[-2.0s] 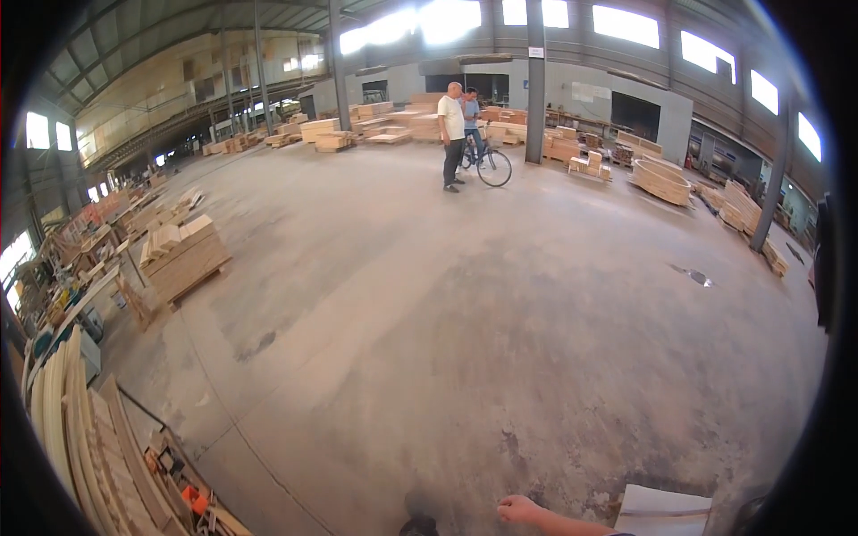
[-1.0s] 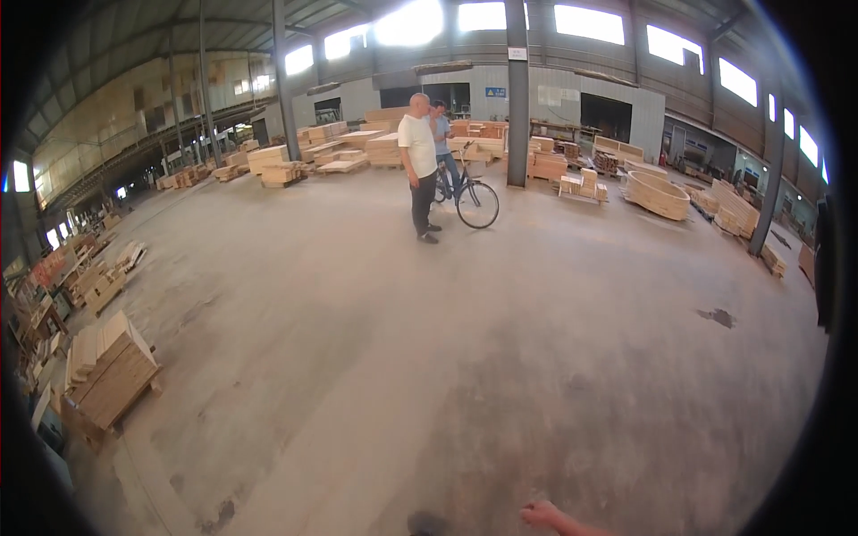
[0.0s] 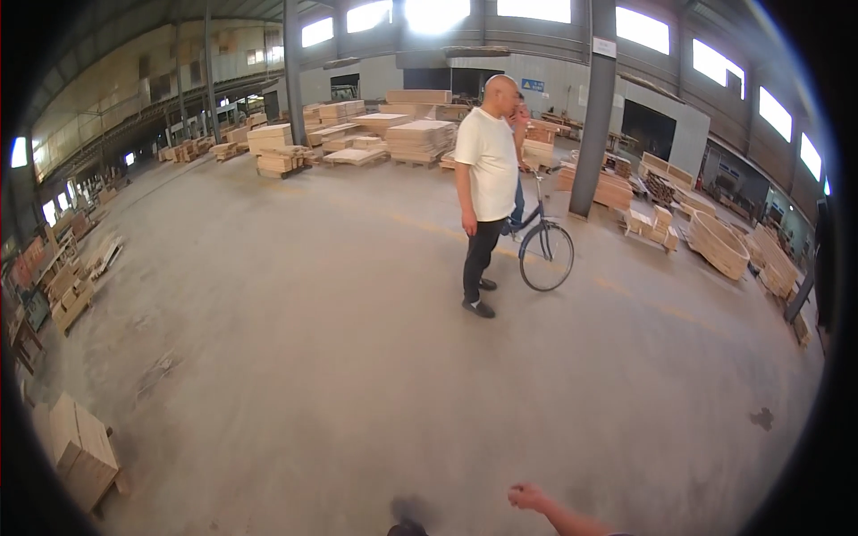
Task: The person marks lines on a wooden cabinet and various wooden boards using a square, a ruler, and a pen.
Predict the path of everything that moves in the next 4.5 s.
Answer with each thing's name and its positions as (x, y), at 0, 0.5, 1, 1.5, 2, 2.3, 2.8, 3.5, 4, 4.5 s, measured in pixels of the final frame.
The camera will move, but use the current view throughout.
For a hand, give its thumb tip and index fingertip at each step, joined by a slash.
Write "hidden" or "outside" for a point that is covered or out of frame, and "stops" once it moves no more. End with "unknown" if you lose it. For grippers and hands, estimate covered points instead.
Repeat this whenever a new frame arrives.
left hand: outside (301, 362)/(300, 364) (328, 292)/(327, 297) (337, 197)/(335, 202) (385, 187)/(382, 192) (404, 171)/(401, 174) (438, 155)/(437, 158) (462, 142)/(460, 144) (466, 143)/(466, 145) (458, 135)/(458, 137)
right hand: (506, 498)/(505, 500) (448, 405)/(449, 413) (399, 244)/(401, 251) (411, 241)/(412, 249) (435, 178)/(436, 183) (448, 181)/(450, 186) (477, 170)/(478, 174) (491, 152)/(491, 155) (500, 136)/(500, 137) (480, 133)/(479, 135)

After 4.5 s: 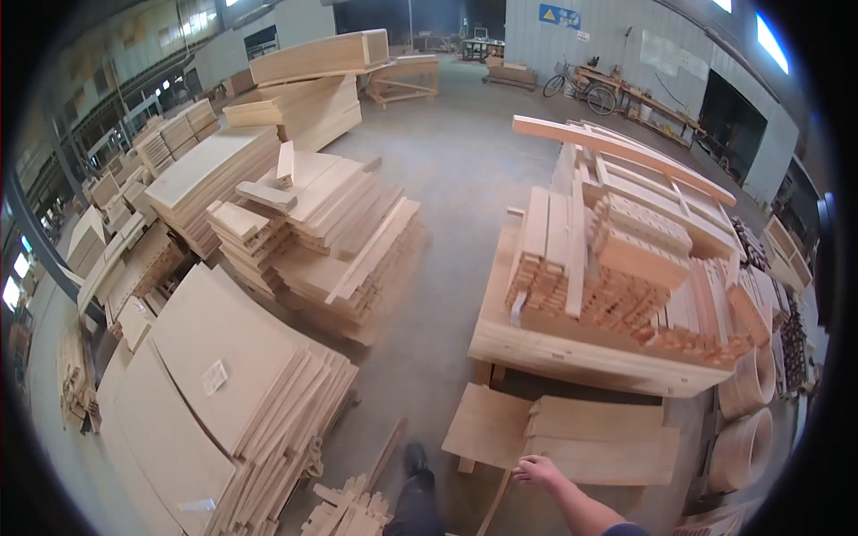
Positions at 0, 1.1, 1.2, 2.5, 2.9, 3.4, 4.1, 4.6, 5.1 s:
left hand: outside/(372, 535) (406, 231)/(403, 237) (409, 222)/(407, 229) (414, 115)/(412, 119) (407, 100)/(405, 104) (392, 88)/(391, 91) (382, 77)/(380, 80) (375, 72)/(373, 74) (376, 70)/(376, 73)
right hand: (520, 464)/(516, 463) (459, 167)/(458, 172) (459, 163)/(459, 168) (460, 108)/(461, 110) (447, 99)/(448, 102) (410, 80)/(411, 83) (378, 65)/(378, 66) (371, 68)/(373, 69) (380, 65)/(379, 65)

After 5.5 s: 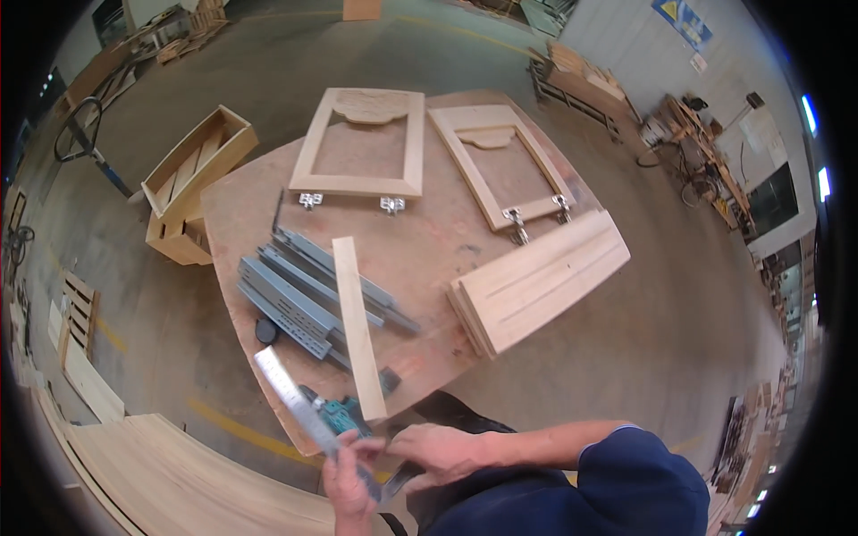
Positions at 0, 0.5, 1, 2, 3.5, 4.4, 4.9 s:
metal try square: (316, 427) (486, 363) (506, 336) (500, 331) (420, 477) (274, 535) outside
left hand: (340, 449)/(360, 435) (487, 398)/(474, 376) (472, 293)/(458, 277) (469, 290)/(465, 282) (392, 435)/(381, 437) (311, 508)/(306, 500) outside
right hand: (407, 484)/(396, 456) (486, 418)/(473, 406) (513, 364)/(516, 369) (510, 361)/(511, 364) (420, 464)/(434, 475) (319, 339)/(309, 333) (306, 201)/(312, 197)

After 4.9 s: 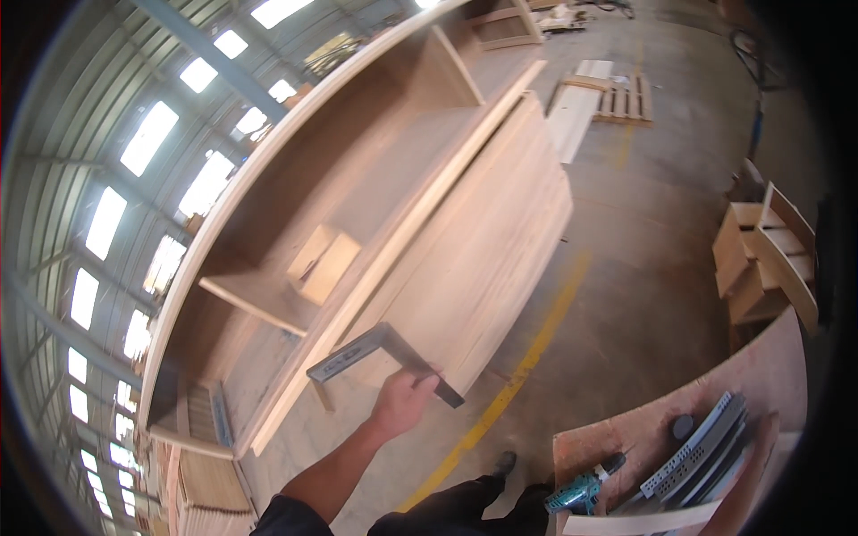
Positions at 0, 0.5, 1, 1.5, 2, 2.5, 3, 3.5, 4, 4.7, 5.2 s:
metal try square: (398, 347) (237, 351) (244, 283) (246, 274) (236, 271) (226, 270) (221, 268) (220, 269) (221, 273) (235, 275) (231, 271)
black pen: hidden hidden (433, 409) (288, 364) (271, 353) (271, 348) (264, 342) (257, 336) (251, 331) (200, 392) (248, 340)
left hand: (432, 379)/(437, 372) (268, 363)/(272, 371) (264, 312)/(266, 315) (260, 302)/(263, 303) (260, 306)/(264, 309) (258, 305)/(261, 301) (255, 304)/(258, 296) (246, 299)/(257, 304) (239, 300)/(254, 308) (261, 305)/(262, 311) (252, 305)/(255, 307)

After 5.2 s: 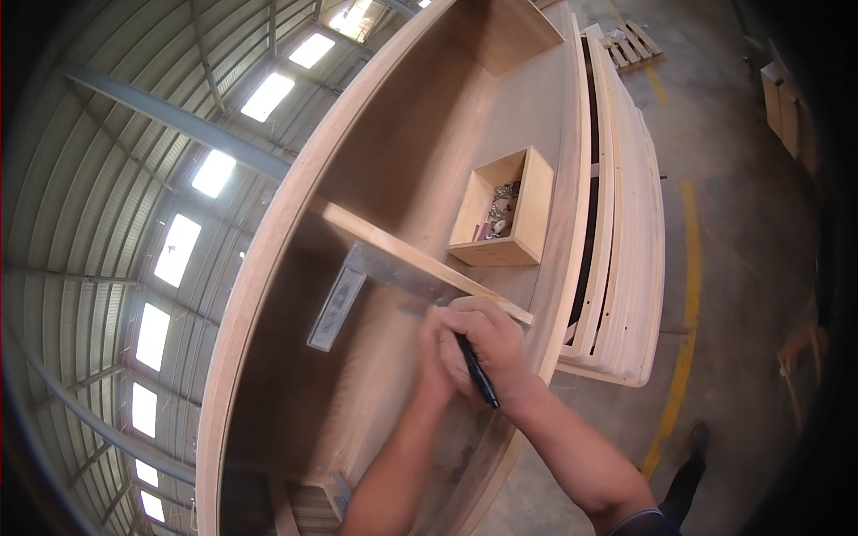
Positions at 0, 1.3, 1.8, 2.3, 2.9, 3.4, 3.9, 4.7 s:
metal try square: (391, 272) (386, 271) (429, 311) (508, 323) (411, 491) (458, 268) hidden hidden
black pen: (475, 368) (466, 366) (530, 402) (635, 351) (648, 252) (714, 269) (654, 309) hidden
left hand: (447, 316)/(452, 318) (451, 315)/(456, 316) (499, 353)/(507, 354) (417, 383)/(442, 360) outside/(458, 522) (498, 280)/(460, 278) (510, 278)/(478, 275) (515, 255)/(473, 253)
right hand: (443, 337)/(443, 317) (436, 326)/(441, 307) (508, 374)/(508, 342) (613, 338)/(614, 344) (618, 260)/(603, 244) (690, 277)/(683, 273) (636, 312)/(614, 311) (429, 257)/(409, 254)

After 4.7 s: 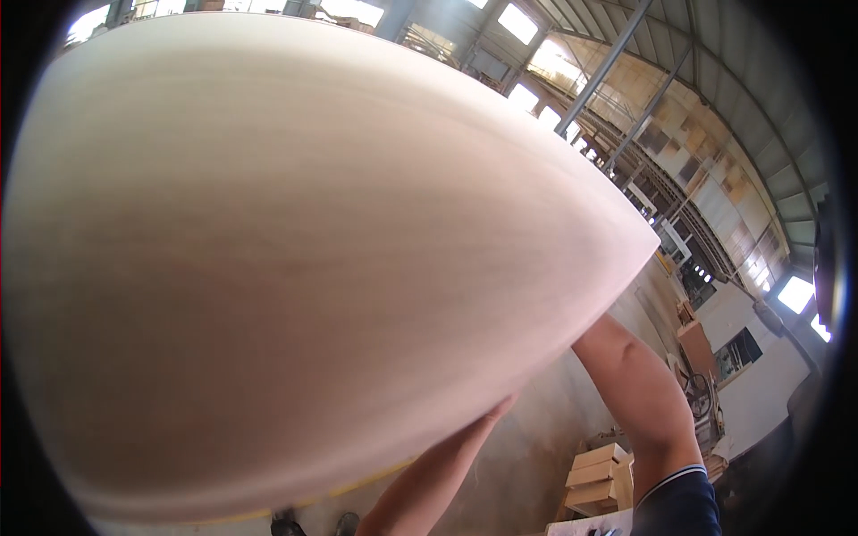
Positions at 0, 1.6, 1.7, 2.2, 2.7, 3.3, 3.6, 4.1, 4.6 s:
metal try square: hidden hidden hidden (521, 342) (497, 302) (517, 255) (515, 248) (513, 277) (516, 283)
black pen: hidden hidden hidden (579, 388) (498, 407) (497, 407) (501, 416) (498, 426) (489, 448)
left hand: (523, 345)/(523, 319) (510, 347)/(511, 324) (505, 349)/(506, 325) (516, 404)/(519, 375) (518, 322)/(510, 312) (514, 261)/(504, 256) (509, 252)/(506, 252) (523, 245)/(516, 245) (538, 246)/(521, 250)
right hand: (504, 281)/(498, 260) (497, 315)/(491, 295) (496, 325)/(489, 305) (558, 378)/(556, 361) (474, 387)/(467, 384) (482, 389)/(486, 383) (488, 401)/(490, 393) (484, 415)/(483, 409) (475, 437)/(475, 432)

